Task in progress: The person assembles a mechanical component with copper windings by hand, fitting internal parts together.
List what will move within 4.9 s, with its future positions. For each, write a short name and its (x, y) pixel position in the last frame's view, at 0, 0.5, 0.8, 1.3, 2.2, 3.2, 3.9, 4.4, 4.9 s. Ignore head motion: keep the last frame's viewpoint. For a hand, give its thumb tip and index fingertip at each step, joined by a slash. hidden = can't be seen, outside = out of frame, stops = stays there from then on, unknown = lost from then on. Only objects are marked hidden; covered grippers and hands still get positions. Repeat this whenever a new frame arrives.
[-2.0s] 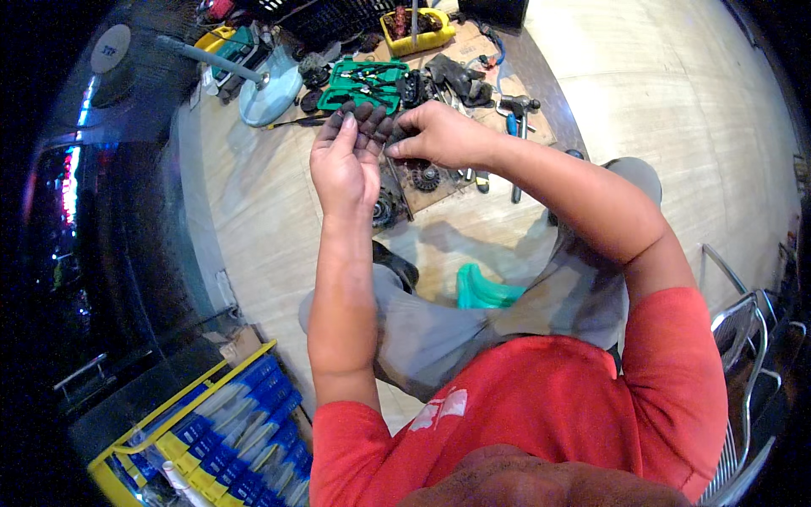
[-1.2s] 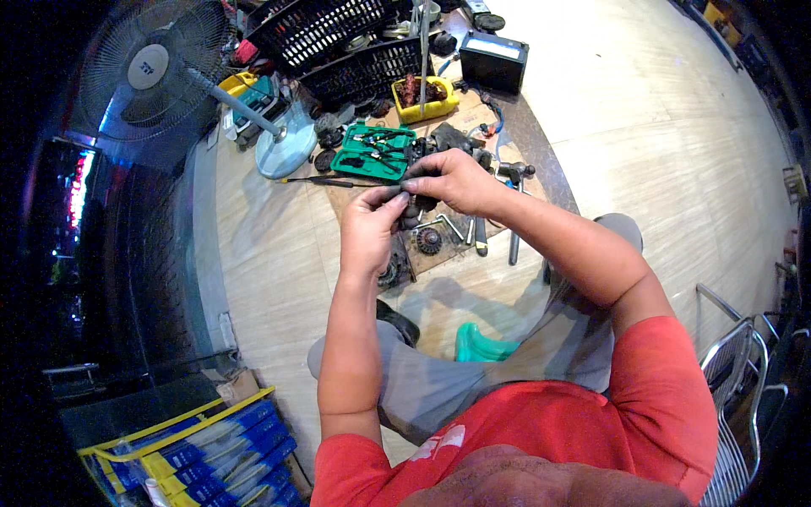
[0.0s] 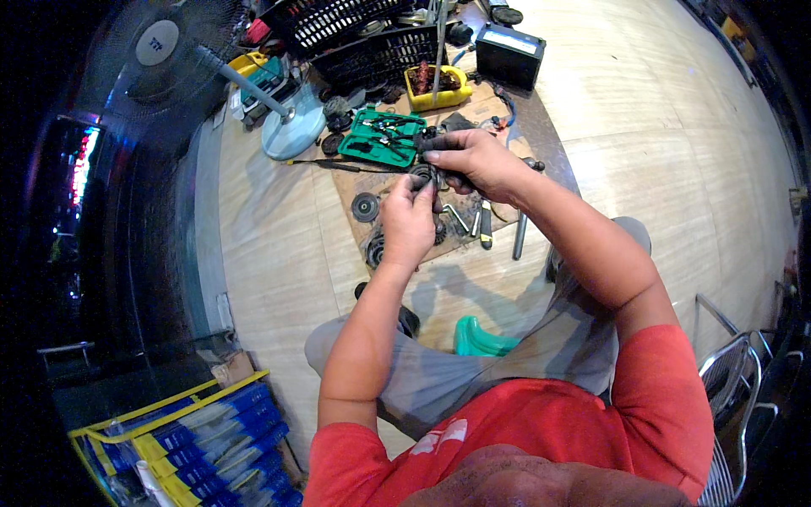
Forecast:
thin dark copper wire piece: (430, 170) (435, 172) (440, 172) (448, 168) (450, 168) (444, 172) (443, 177) (437, 175) (444, 172)
left hand: (430, 182)/(431, 187) (434, 185)/(435, 184) (439, 188)/(443, 185) (449, 186)/(451, 183) (449, 182)/(449, 185) (447, 189)/(442, 189) (447, 193)/(443, 196) (444, 195)/(446, 200) (449, 192)/(453, 199)
right hand: (428, 158)/(426, 163) (430, 161)/(432, 166) (429, 157)/(433, 162) (440, 150)/(439, 156) (442, 152)/(447, 160) (441, 156)/(447, 159) (434, 164)/(439, 164) (434, 159)/(433, 162) (433, 145)/(433, 153)

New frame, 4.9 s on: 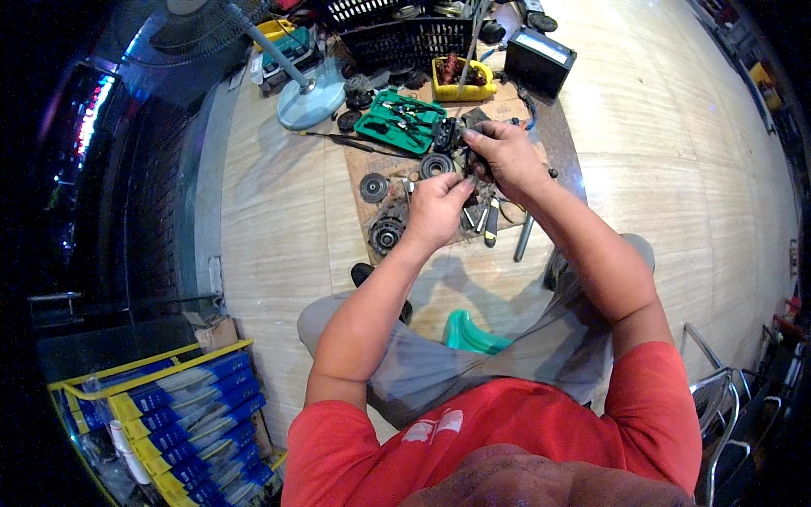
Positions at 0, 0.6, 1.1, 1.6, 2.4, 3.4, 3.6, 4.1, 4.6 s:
thin dark copper wire piece: (468, 162) (464, 160) (460, 152) (433, 163) (442, 160) (444, 155) (448, 176) (446, 157) (444, 161)
left hand: (469, 183)/(471, 191) (467, 183)/(478, 183) (455, 167)/(470, 168) (420, 147)/(440, 140) (435, 155)/(447, 154) (430, 164)/(437, 148) (436, 166)/(457, 170) (438, 166)/(447, 164) (437, 167)/(437, 163)
right hand: (462, 134)/(461, 142) (462, 135)/(459, 145) (460, 128)/(455, 136) (440, 170)/(432, 169) (447, 166)/(448, 175) (460, 153)/(457, 155) (464, 159)/(461, 157) (460, 160)/(454, 154) (458, 171)/(462, 166)

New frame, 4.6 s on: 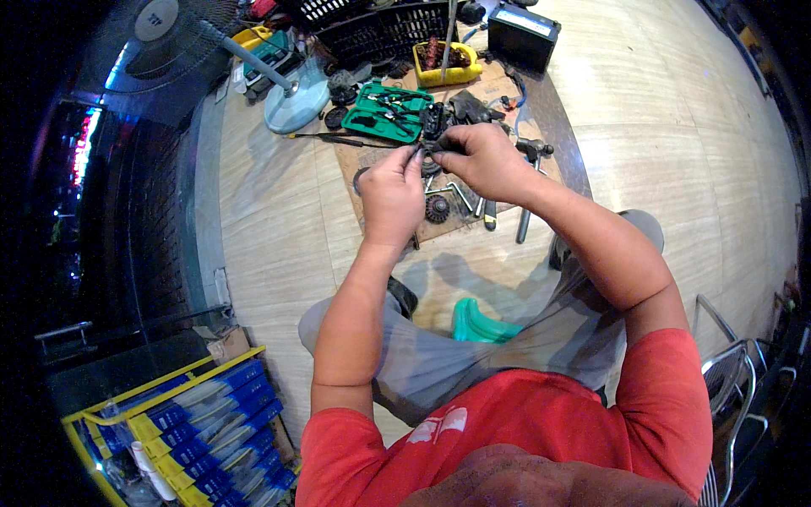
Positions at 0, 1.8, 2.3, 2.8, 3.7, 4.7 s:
thin dark copper wire piece: (424, 150) (462, 176) (479, 222) (484, 233) (475, 228) (470, 228)
left hand: (418, 156)/(418, 152) (456, 189)/(466, 187) (480, 230)/(478, 229) (479, 238)/(491, 241) (470, 235)/(483, 238) (470, 235)/(469, 242)
right hand: (440, 159)/(444, 153) (469, 178)/(473, 178) (487, 221)/(495, 220) (487, 225)/(489, 229) (476, 220)/(476, 223) (471, 220)/(476, 228)

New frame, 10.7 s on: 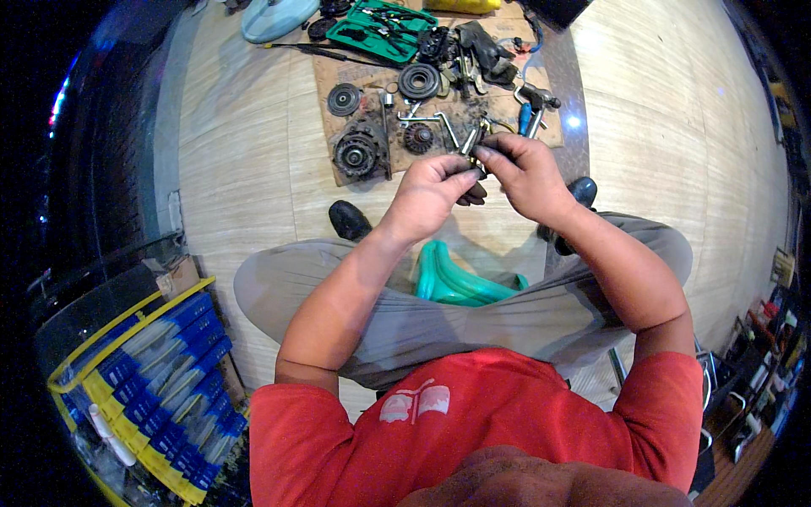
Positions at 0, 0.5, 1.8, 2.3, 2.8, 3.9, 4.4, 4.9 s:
thin dark copper wire piece: (478, 165) (479, 166) (476, 164) (475, 170) (466, 192) (471, 182) (473, 184) (471, 178)
left hand: (477, 175)/(484, 171) (478, 174)/(479, 178) (476, 174)/(485, 181) (474, 184)/(471, 180) (468, 169)/(480, 154) (465, 160)/(466, 158) (472, 158)/(482, 155) (473, 157)/(478, 157)
right hand: (481, 154)/(483, 158) (481, 157)/(482, 159) (484, 160)/(488, 164) (480, 166)/(484, 168) (469, 190)/(472, 190) (470, 191)/(475, 188) (474, 188)/(479, 194) (475, 190)/(481, 195)

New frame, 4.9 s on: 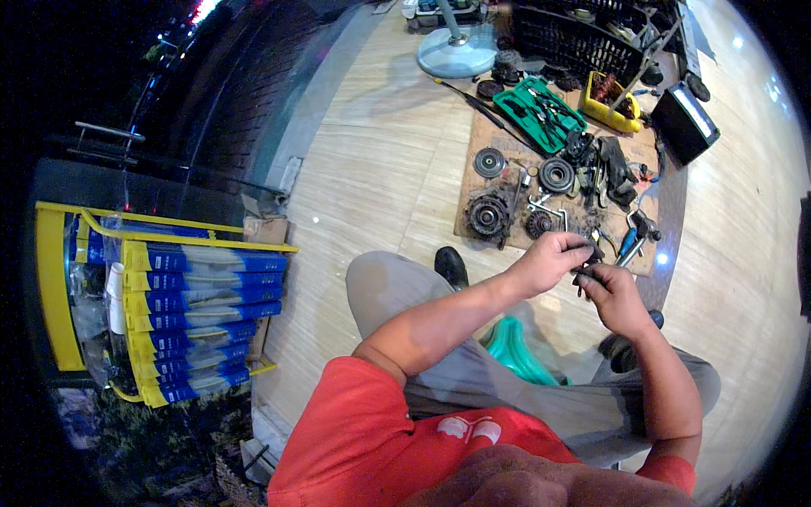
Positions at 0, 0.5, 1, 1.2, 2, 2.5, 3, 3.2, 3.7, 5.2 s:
thin dark copper wire piece: (583, 273) (581, 270) (579, 269) (580, 269) (575, 263) (569, 267) (570, 266) (570, 266) (570, 265) (578, 248)
left hand: (592, 256)/(593, 258) (586, 255)/(582, 256) (586, 253)/(579, 254) (588, 251)/(585, 254) (577, 244)/(583, 241) (572, 245)/(570, 245) (570, 244)/(569, 245) (571, 243)/(566, 247) (571, 242)/(570, 245) (570, 230)/(575, 232)
right hand: (582, 283)/(584, 289) (580, 283)/(585, 287) (580, 284)/(584, 286) (579, 285)/(584, 288) (576, 280)/(579, 280) (570, 286)/(575, 284) (574, 283)/(576, 281) (573, 282)/(579, 283) (575, 284)/(580, 280) (588, 263)/(593, 263)

